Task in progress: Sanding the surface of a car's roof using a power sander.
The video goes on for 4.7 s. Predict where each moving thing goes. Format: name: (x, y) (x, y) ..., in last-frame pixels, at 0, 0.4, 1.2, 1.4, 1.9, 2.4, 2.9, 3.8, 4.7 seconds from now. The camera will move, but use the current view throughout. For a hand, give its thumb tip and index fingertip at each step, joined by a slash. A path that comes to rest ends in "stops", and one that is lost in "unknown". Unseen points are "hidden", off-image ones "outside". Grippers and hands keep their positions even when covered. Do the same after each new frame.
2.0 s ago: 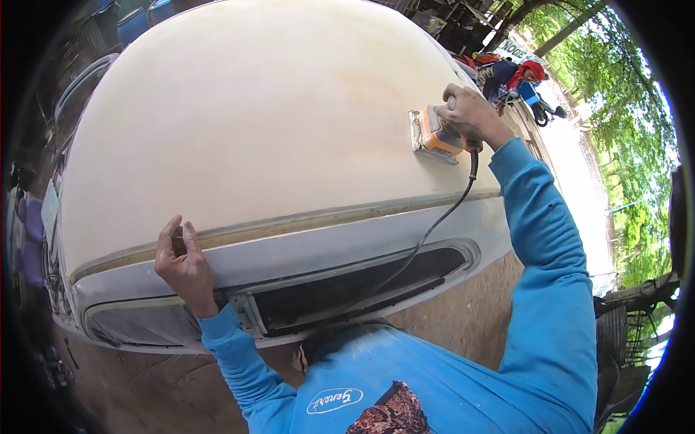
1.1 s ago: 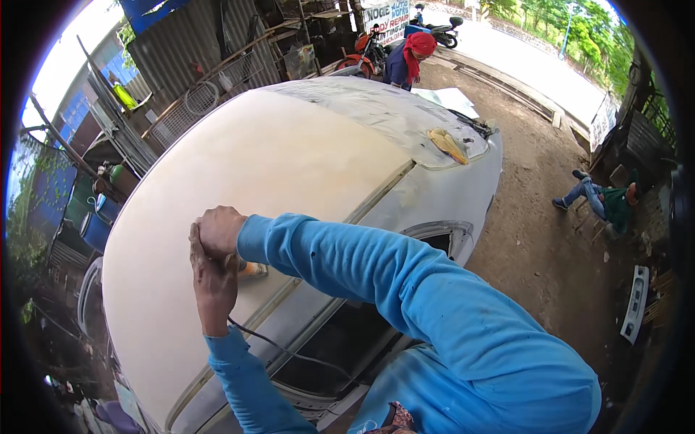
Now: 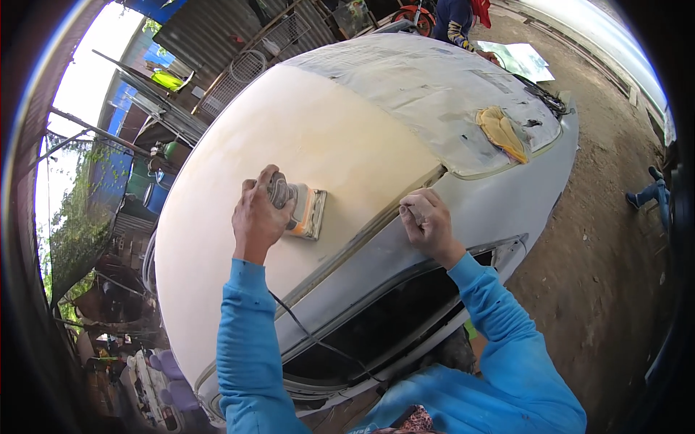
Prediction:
orange and gray corded power sander: (298, 207) (293, 236) (266, 159) (261, 149) (252, 156) (263, 219) (244, 165) (252, 154) (212, 213)
left hand: (286, 204)/(269, 172) (282, 236)/(260, 203) (263, 145)/(245, 128) (257, 134)/(240, 120) (247, 150)/(239, 129) (257, 214)/(246, 190) (238, 153)/(225, 139) (244, 141)/(230, 133) (204, 201)/(187, 197)
right hand: (405, 208)/(406, 203) (419, 206)/(418, 195) (422, 206)/(421, 197) (423, 207)/(421, 198) (424, 208)/(420, 198) (425, 205)/(421, 197) (429, 205)/(424, 198) (440, 203)/(434, 194) (436, 202)/(431, 194)

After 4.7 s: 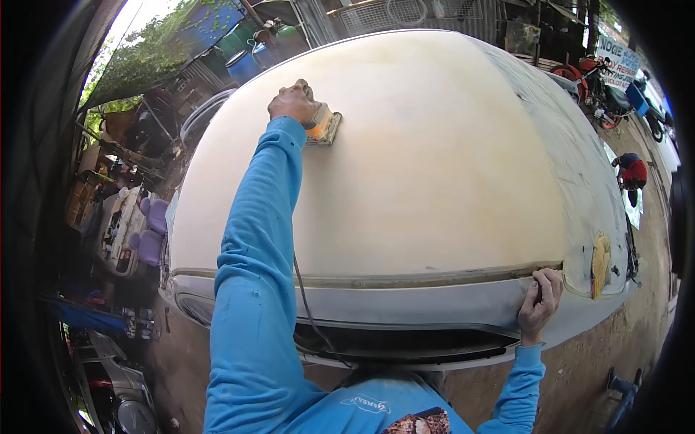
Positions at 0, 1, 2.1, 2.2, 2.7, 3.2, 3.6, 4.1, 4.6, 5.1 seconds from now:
orange and gray corded power sander: (319, 122) (412, 98) (425, 97) (421, 99) (469, 115) (460, 100) (435, 100) (467, 131) (445, 124) (462, 136)
left hand: (321, 105)/(302, 87) (421, 85)/(408, 59) (433, 82)/(422, 58) (429, 84)/(418, 60) (479, 104)/(473, 73) (469, 87)/(461, 61) (444, 85)/(434, 58) (476, 118)/(474, 86) (454, 111)/(448, 80) (471, 120)/(465, 88)

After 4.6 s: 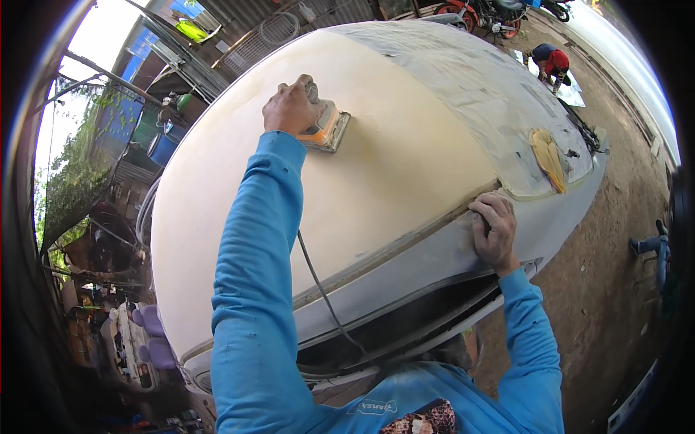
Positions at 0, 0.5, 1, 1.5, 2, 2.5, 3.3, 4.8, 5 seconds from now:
orange and gray corded power sander: (323, 123) (341, 123) (301, 126) (238, 166) (328, 134) (306, 135) (271, 159) (291, 150) (348, 146)
left hand: (323, 107)/(307, 83) (340, 106)/(324, 81) (301, 110)/(282, 90) (234, 150)/(215, 139) (327, 117)/(310, 92) (305, 118)/(287, 97) (267, 141)/(248, 123) (280, 132)/(280, 122) (362, 110)/(354, 101)
right hand: (479, 215)/(475, 205) (478, 216)/(475, 206) (478, 217)/(476, 206) (479, 214)/(475, 206) (480, 213)/(476, 205) (480, 213)/(477, 205) (480, 211)/(477, 204) (480, 206)/(477, 198) (441, 158)/(440, 135)

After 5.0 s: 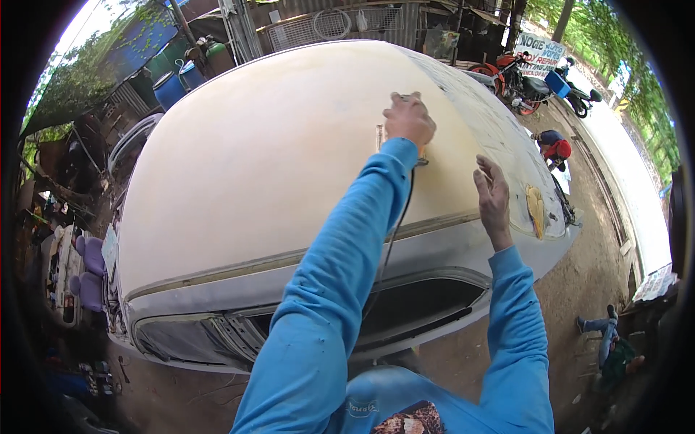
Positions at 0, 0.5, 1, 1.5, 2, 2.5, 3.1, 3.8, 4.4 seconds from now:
orange and gray corded power sander: (400, 139) (423, 146) (400, 144) (399, 127) (389, 123) (339, 129) (356, 121) (327, 128) (358, 114)
left hand: (426, 117)/(419, 108) (310, 168)/(310, 152) (205, 180)/(201, 168) (211, 178)/(207, 165) (217, 177)/(214, 164) stops
right hand: (477, 171)/(478, 157) (418, 126)/(425, 106) (399, 127)/(402, 108) (392, 111)/(399, 95) (382, 108)/(388, 92) (332, 114)/(332, 96) (347, 106)/(352, 88) (320, 115)/(320, 96) (346, 98)/(352, 80)

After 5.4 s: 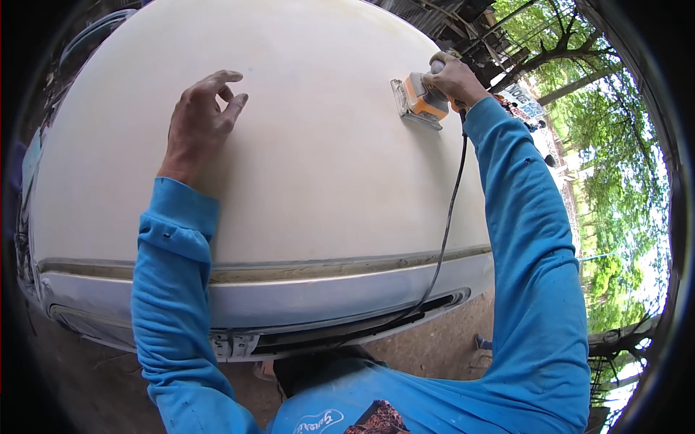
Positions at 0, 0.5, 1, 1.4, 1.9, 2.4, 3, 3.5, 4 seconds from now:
orange and gray corded power sander: (422, 97) (429, 101) (429, 113) (431, 109) (455, 165) (424, 114) (438, 160) (435, 168) (415, 110)
left hand: (241, 97)/(238, 78) (240, 96)/(237, 74) (245, 95)/(240, 74) (243, 97)/(239, 76) (244, 97)/(241, 77) (228, 103)/(230, 85) (234, 99)/(233, 80) (247, 98)/(245, 81) (243, 99)/(243, 80)
right hand: (426, 78)/(432, 66) (431, 78)/(441, 70) (433, 71)/(452, 93) (437, 68)/(447, 81) (462, 118)/(472, 134) (426, 70)/(431, 83) (442, 113)/(450, 129) (442, 141)/(440, 127) (407, 64)/(418, 75)

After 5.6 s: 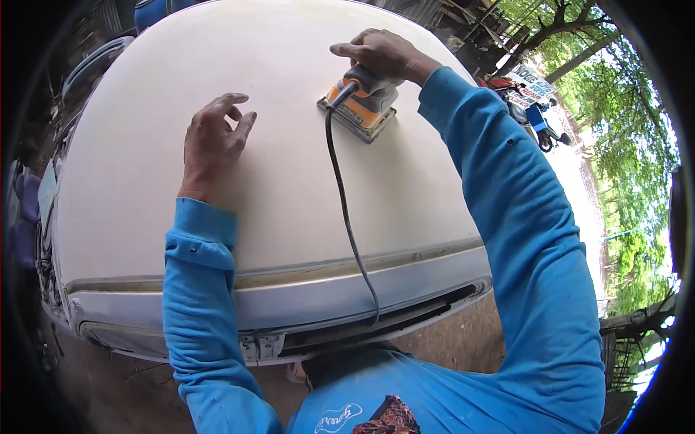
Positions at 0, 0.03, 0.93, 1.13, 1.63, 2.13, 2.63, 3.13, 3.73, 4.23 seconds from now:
orange and gray corded power sander: (362, 102) (358, 100) (459, 124) (446, 114) (391, 92) (427, 105) (441, 110) (405, 87) (445, 105) (412, 90)
left hand: (249, 115)/(244, 98) (249, 115)/(243, 99) (250, 116)/(245, 99) (250, 116)/(244, 99) (242, 121)/(239, 103) (241, 121)/(237, 104) (248, 119)/(243, 102) (281, 128)/(273, 112) (255, 117)/(246, 104) (255, 118)/(249, 105)
right hand: (337, 55)/(356, 60) (332, 51)/(351, 58) (463, 93)/(453, 83) (450, 80)/(440, 71) (374, 45)/(383, 57) (418, 59)/(427, 76) (438, 65)/(449, 84) (397, 39)/(411, 54) (445, 65)/(453, 78) (409, 44)/(418, 62)

